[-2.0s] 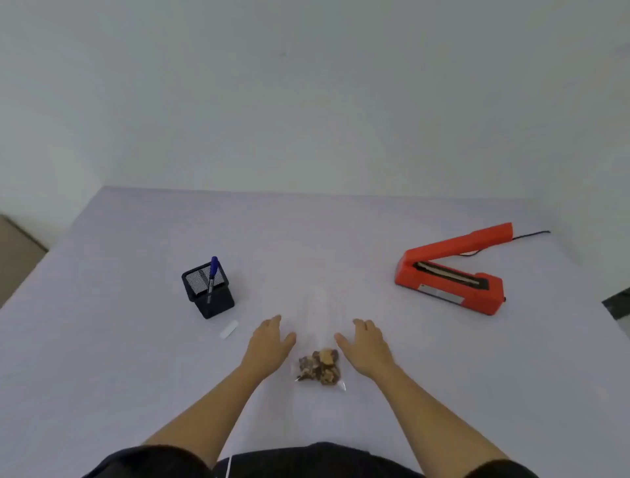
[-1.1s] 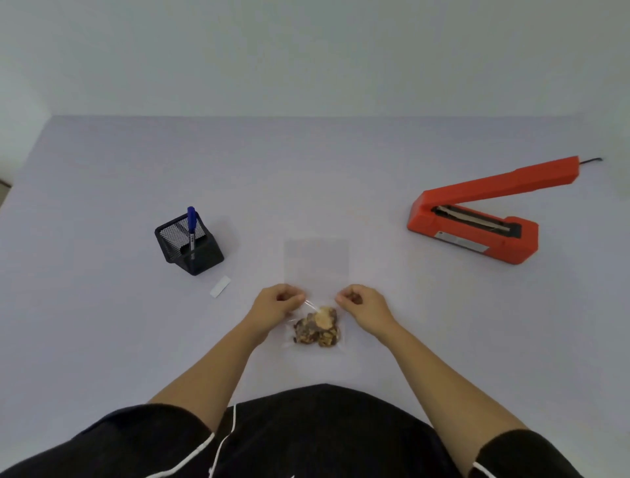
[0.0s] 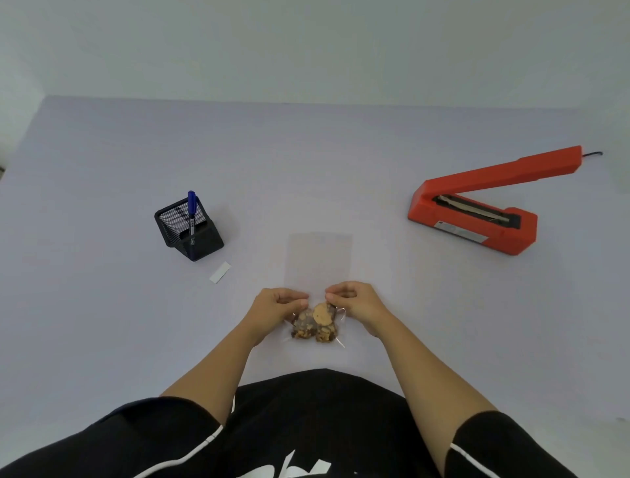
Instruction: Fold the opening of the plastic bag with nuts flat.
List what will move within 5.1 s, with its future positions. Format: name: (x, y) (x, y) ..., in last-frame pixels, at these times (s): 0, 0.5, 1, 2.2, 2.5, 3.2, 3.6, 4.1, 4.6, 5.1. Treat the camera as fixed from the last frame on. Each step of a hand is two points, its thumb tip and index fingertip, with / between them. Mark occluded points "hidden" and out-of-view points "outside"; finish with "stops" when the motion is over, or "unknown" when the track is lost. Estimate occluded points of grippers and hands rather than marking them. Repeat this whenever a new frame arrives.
left hand: (306, 301)/(309, 295) (306, 301)/(305, 298) (302, 306)/(305, 299) (306, 297)/(306, 298) (297, 299)/(302, 297) (303, 299)/(305, 252) (299, 299)/(310, 287) (304, 302)/(307, 250) (298, 303)/(302, 296) (303, 298)/(299, 263)
right hand: (324, 297)/(325, 291) (324, 298)/(325, 292) (326, 303)/(324, 295) (328, 298)/(325, 292) (328, 296)/(323, 292) (326, 298)/(333, 252) (327, 296)/(314, 287) (324, 298)/(319, 251) (328, 296)/(319, 279) (326, 295)/(319, 263)

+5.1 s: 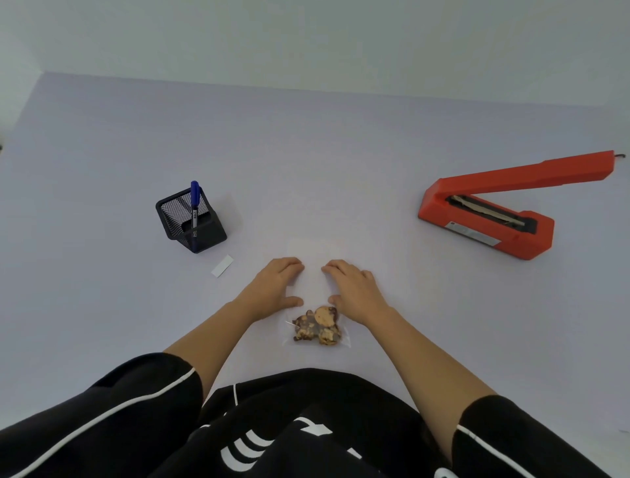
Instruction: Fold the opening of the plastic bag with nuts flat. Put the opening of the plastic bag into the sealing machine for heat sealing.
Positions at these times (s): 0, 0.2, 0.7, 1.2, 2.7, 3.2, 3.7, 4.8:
clear plastic bag of nuts: (316, 296) (316, 296) (316, 296) (316, 296) (480, 287) (492, 267) (488, 263) (483, 264)
left hand: (305, 296)/(302, 259) (306, 299)/(301, 249) (306, 300)/(289, 241) (301, 299)/(297, 260) (461, 267)/(462, 269) (472, 241)/(475, 252) (468, 236)/(472, 248) (464, 236)/(468, 247)
right hand: (330, 293)/(324, 260) (328, 296)/(327, 252) (332, 296)/(331, 249) (330, 295)/(331, 249) (513, 278)/(525, 262) (531, 250)/(550, 255) (570, 236)/(578, 245) (580, 208)/(559, 188)

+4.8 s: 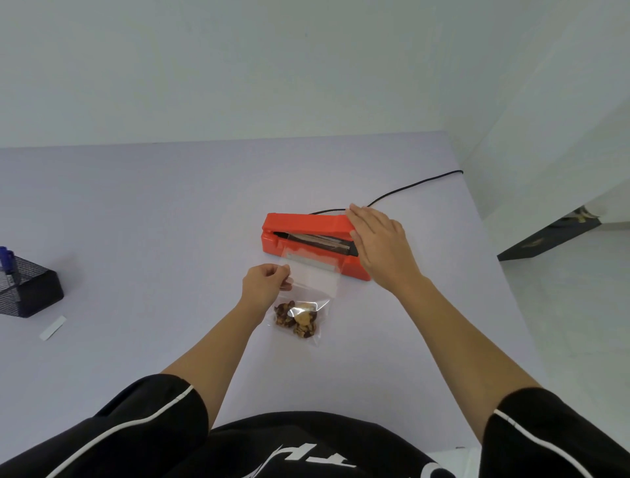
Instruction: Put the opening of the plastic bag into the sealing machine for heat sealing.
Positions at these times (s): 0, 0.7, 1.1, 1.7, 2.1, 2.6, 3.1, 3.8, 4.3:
right hand: (356, 232)/(350, 214) (360, 244)/(360, 220) (360, 244)/(360, 219) (359, 246)/(359, 222) (352, 250)/(360, 224) (353, 252)/(360, 224) (357, 253)/(359, 223) stops

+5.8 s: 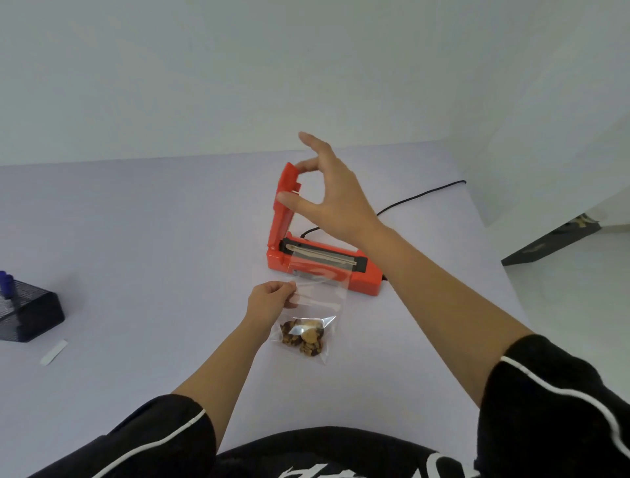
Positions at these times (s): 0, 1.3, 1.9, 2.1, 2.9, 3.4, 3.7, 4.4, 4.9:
clear plastic bag of nuts: (312, 311) (321, 297) (317, 306) (315, 305) (314, 297) (314, 291) stops
left hand: (293, 284)/(296, 293) (296, 261)/(299, 264) (299, 261)/(290, 268) (297, 266)/(298, 283) (280, 248)/(288, 266) (279, 248)/(288, 268) (277, 248)/(289, 268) (279, 251)/(292, 271) (279, 252)/(296, 271)
right hand: (277, 194)/(298, 134) (356, 286)/(378, 243) (358, 288)/(381, 242) (372, 281)/(392, 276) (342, 272)/(341, 281) (342, 263)/(343, 270) (342, 268)/(342, 270) (341, 262)/(338, 263) (342, 260)/(339, 263)

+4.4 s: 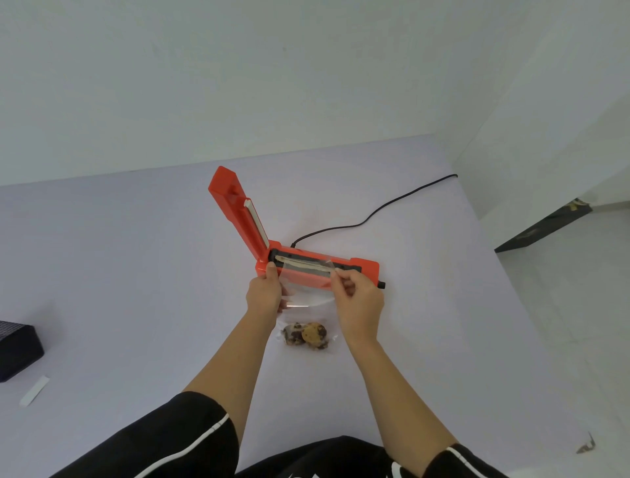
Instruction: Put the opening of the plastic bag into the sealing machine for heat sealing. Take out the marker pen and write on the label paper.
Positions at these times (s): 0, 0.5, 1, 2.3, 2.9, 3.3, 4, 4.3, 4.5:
clear plastic bag of nuts: (308, 306) (307, 305) (308, 305) (306, 297) (237, 371) (173, 426) (177, 377) stops
left hand: (268, 263)/(283, 282) (268, 264)/(287, 282) (269, 263)/(286, 283) (261, 261)/(287, 283) (209, 350)/(218, 361) (144, 397)/(156, 411) (154, 334)/(146, 352) (103, 324)/(97, 314) outside
right hand: (334, 272)/(330, 273) (334, 270)/(331, 273) (329, 263)/(325, 277) (328, 263)/(322, 259) (269, 328)/(255, 343) (194, 372)/(189, 386) (196, 326)/(206, 327) (168, 307)/(189, 282) (60, 290)/(85, 271)

